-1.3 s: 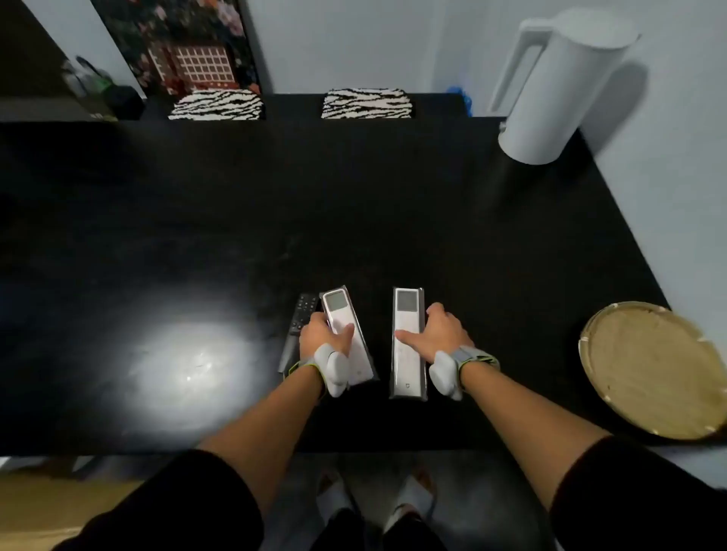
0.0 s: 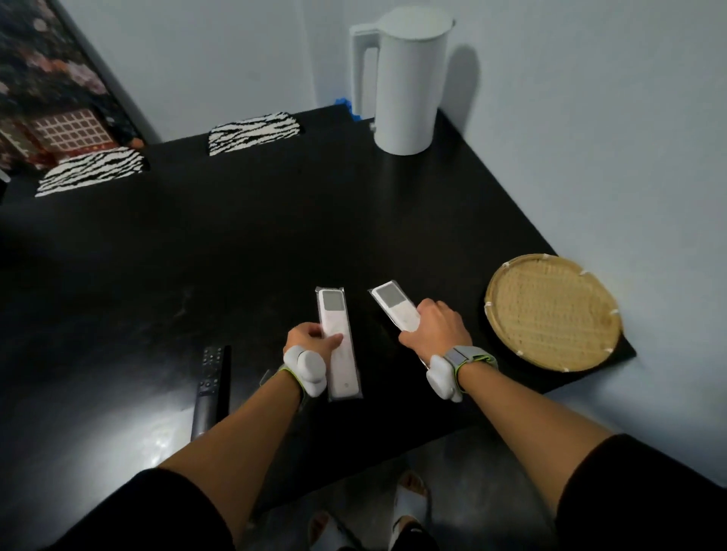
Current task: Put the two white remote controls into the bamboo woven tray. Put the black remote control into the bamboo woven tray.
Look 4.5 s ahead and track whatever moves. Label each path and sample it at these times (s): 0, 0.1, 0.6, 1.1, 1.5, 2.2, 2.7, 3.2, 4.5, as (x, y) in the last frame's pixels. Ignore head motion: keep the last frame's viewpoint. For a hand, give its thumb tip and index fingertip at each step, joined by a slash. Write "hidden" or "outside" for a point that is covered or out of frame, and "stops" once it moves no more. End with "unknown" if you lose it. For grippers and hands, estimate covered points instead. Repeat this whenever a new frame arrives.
white remote control: (338, 343) (371, 331) (536, 316) (549, 314) (555, 313) (545, 302) stops
white remote control: (411, 324) (444, 310) (599, 312) (577, 303) (582, 300) (588, 314) stops
black remote control: (208, 393) (208, 393) (208, 393) (208, 393) (208, 393) (208, 393) (210, 386) (248, 356) (511, 305)
left hand: (341, 336)/(331, 334) (370, 325)/(361, 323) (527, 309)/(516, 303) (536, 313)/(534, 307) (531, 305)/(526, 302) (244, 313)/(246, 308) (127, 398)/(138, 393) (151, 389)/(160, 383) (432, 320)/(434, 316)
right hand: (403, 336)/(419, 318) (437, 324)/(451, 308) (587, 316)/(594, 306) (567, 308)/(582, 288) (583, 292)/(592, 283) (353, 293)/(359, 289) (174, 392)/(231, 357) (244, 374)/(256, 347) (513, 311)/(524, 302)

